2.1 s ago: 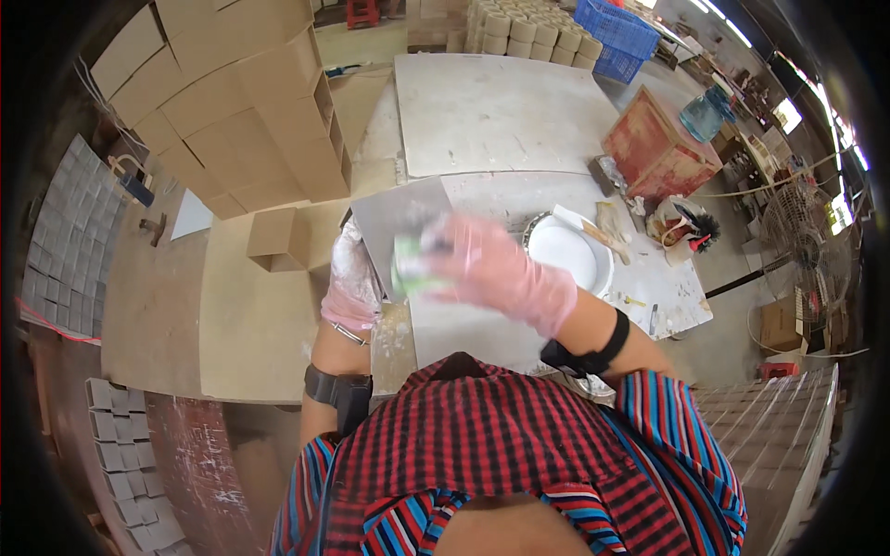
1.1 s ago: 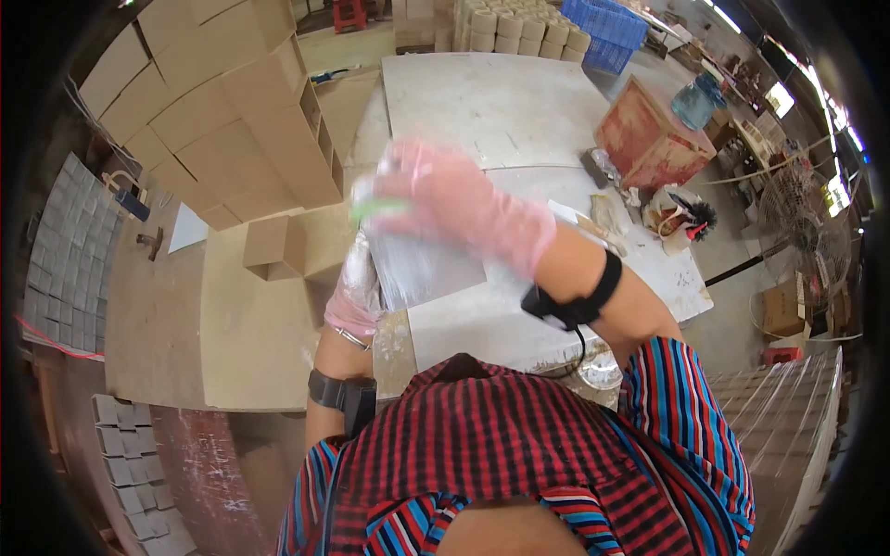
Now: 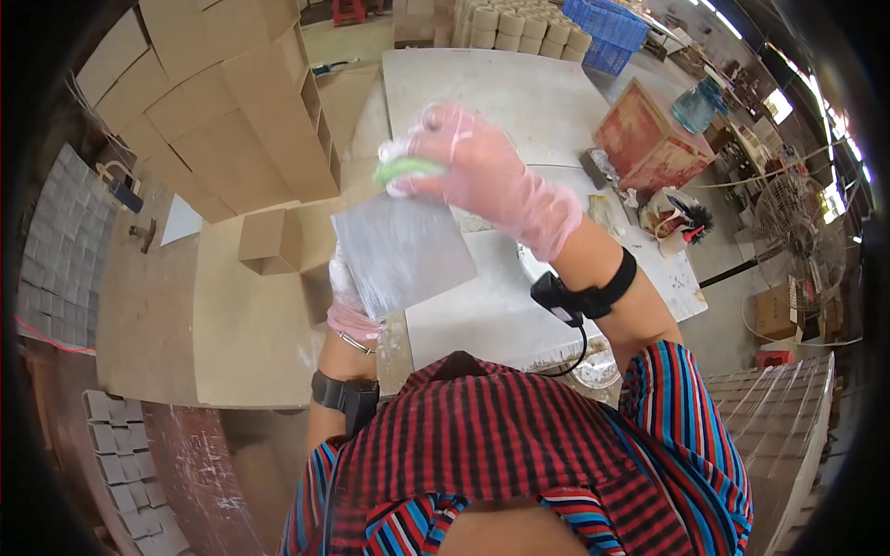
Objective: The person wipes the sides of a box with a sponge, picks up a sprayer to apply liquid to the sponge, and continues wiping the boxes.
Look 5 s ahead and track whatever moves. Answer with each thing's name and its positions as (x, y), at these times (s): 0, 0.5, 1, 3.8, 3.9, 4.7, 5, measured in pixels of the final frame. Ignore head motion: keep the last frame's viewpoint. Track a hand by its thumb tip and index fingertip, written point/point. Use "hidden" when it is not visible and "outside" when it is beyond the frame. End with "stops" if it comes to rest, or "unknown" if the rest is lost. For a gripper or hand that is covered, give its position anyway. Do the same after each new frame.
white-painted open box: (403, 253) (374, 253) (372, 292) (139, 539) (138, 535) (150, 537) (151, 533)
green sponge: (405, 172) (385, 231) (349, 185) (146, 467) (145, 468) (126, 500) (128, 498)
left hand: (334, 231)/(375, 204) (314, 225)/(359, 203) (302, 256)/(352, 239) (160, 530)/(141, 531) (160, 527)/(143, 526) outside/(157, 536) (149, 550)/(140, 524)
right hand: (411, 194)/(397, 159) (386, 258)/(372, 231) (353, 213)/(347, 183) (130, 460)/(132, 456) (131, 461)/(132, 460) (112, 487)/(116, 495) (115, 485)/(117, 491)

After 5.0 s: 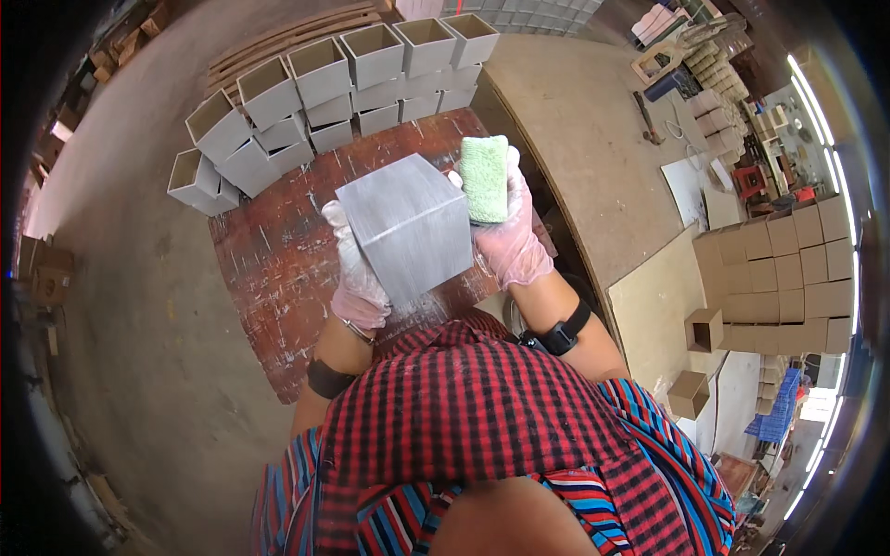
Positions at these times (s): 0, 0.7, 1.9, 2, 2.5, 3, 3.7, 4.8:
white-painted open box: (406, 227) (421, 161) (441, 200) (438, 206) (457, 199) (440, 200) (449, 232) (433, 238)
green sponge: (485, 178) (505, 170) (514, 188) (514, 190) (458, 292) (436, 282) (490, 139) (485, 168)
left hand: (324, 201)/(394, 181) (329, 169)/(407, 132) (352, 181)/(406, 160) (366, 187)/(411, 166) (430, 195)/(460, 187) (420, 200)/(448, 190) (408, 199)/(440, 191) (412, 215)/(424, 193)
right hand: (514, 153)/(489, 146) (506, 177)/(500, 158) (525, 165)/(505, 145) (524, 169)/(502, 150) (461, 295)/(443, 264) (438, 285)/(424, 261) (481, 160)/(477, 133) (502, 126)/(471, 126)

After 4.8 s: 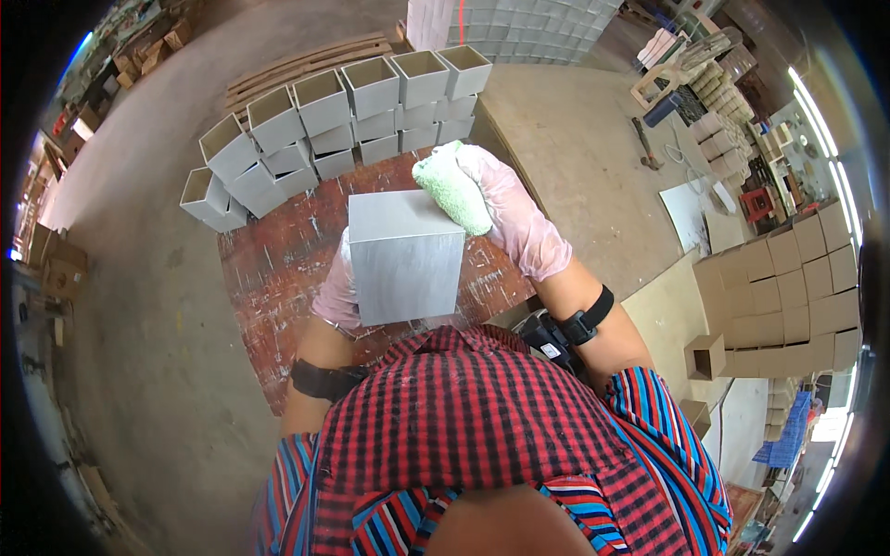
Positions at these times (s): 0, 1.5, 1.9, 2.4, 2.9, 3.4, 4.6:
green sponge: (452, 192) (421, 159) (418, 184) (443, 173) (444, 172) (437, 164) (359, 194)
left hand: (385, 236)/(401, 217) (375, 255)/(391, 240) (346, 219)/(388, 209) (332, 223)/(378, 207) (362, 217)/(400, 213) (352, 218)/(398, 213) (375, 226)/(397, 208)
right hand: (466, 151)/(439, 153) (414, 148)/(417, 137) (411, 177)/(409, 162) (442, 166)/(442, 151) (436, 190)/(439, 165) (430, 171)/(437, 147) (358, 229)/(347, 208)

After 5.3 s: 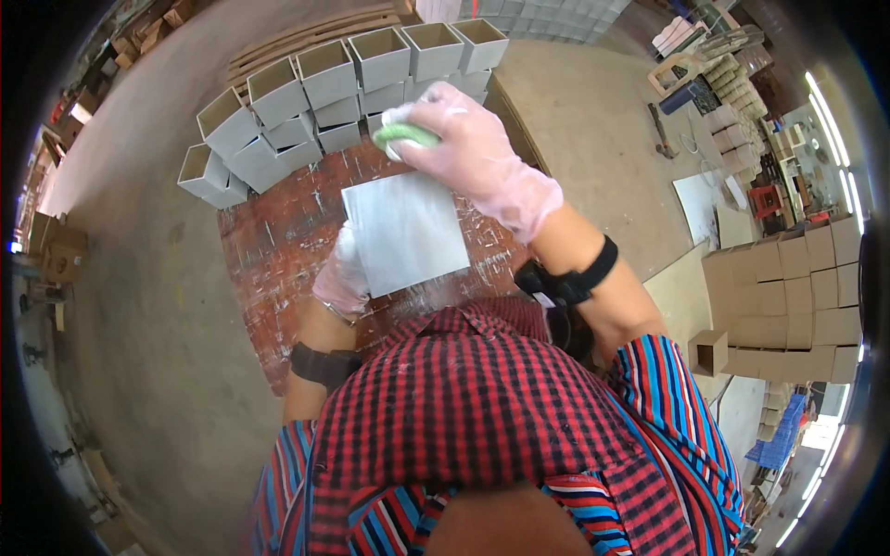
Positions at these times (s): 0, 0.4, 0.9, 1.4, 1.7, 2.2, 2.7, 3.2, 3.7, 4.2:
white-painted open box: (405, 232) (391, 226) (386, 238) (341, 228) (230, 230) (184, 170) (201, 156) (228, 129) hidden hidden
green sponge: (402, 138) (421, 173) (391, 235) (419, 294) (434, 233) (434, 281) (437, 299) (445, 311) (573, 425) (628, 496)
left hand: (363, 213)/(402, 192) (341, 207)/(394, 180) (367, 211)/(404, 191) (301, 215)/(339, 186) (205, 213)/(229, 196) (179, 142)/(192, 151) (196, 127)/(200, 139) (221, 181)/(218, 162) (499, 348)/(503, 342) (604, 410)/(594, 413)
right hand: (398, 167)/(394, 142) (419, 207)/(414, 191) (399, 241)/(390, 224) (423, 296)/(408, 281) (428, 238)/(424, 217) (433, 291)/(435, 277) (436, 311)/(441, 297) (440, 325)/(445, 310) (563, 426)/(567, 414) (635, 493)/(632, 488)

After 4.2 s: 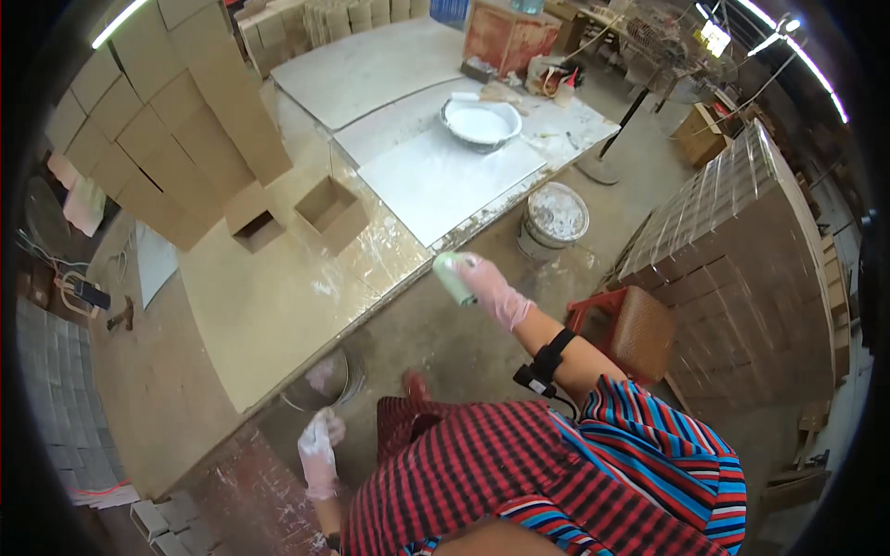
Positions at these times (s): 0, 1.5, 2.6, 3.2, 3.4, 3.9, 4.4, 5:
green sponge: (453, 278) (436, 203) stops
small cream divided tray: hidden outside outside outside outside (512, 11) stops
left hand: (319, 417)/(333, 413) (485, 163)/(488, 174) (453, 86)/(451, 95) (470, 80)/(470, 90) (465, 85)/(466, 98) (468, 71)/(467, 84) (491, 43)/(489, 49) (480, 56)/(479, 63)
right hand: (449, 262)/(447, 262) (589, 97)/(580, 112) outside outside outside (521, 11)/(518, 9) outside outside

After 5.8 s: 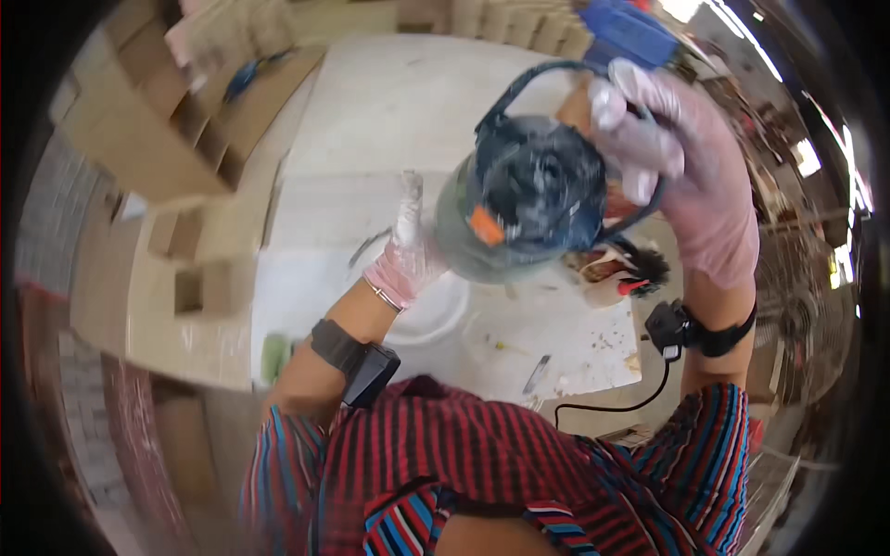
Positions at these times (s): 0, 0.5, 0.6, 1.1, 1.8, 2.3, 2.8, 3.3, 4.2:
blue water bottle with flip lid: (517, 197) (262, 381) (204, 402) (194, 363) (216, 348) (207, 351) (238, 386) stops
left hand: (398, 184)/(475, 188) (218, 355)/(266, 337) unknown
right hand: (629, 62)/(599, 125) (174, 371)/(214, 388) (157, 374)/(200, 395) (155, 332)/(186, 351) (187, 286)/(196, 279) (164, 369)/(169, 313) (240, 334)/(252, 305) (239, 397)/(237, 362) (258, 399)/(255, 379)

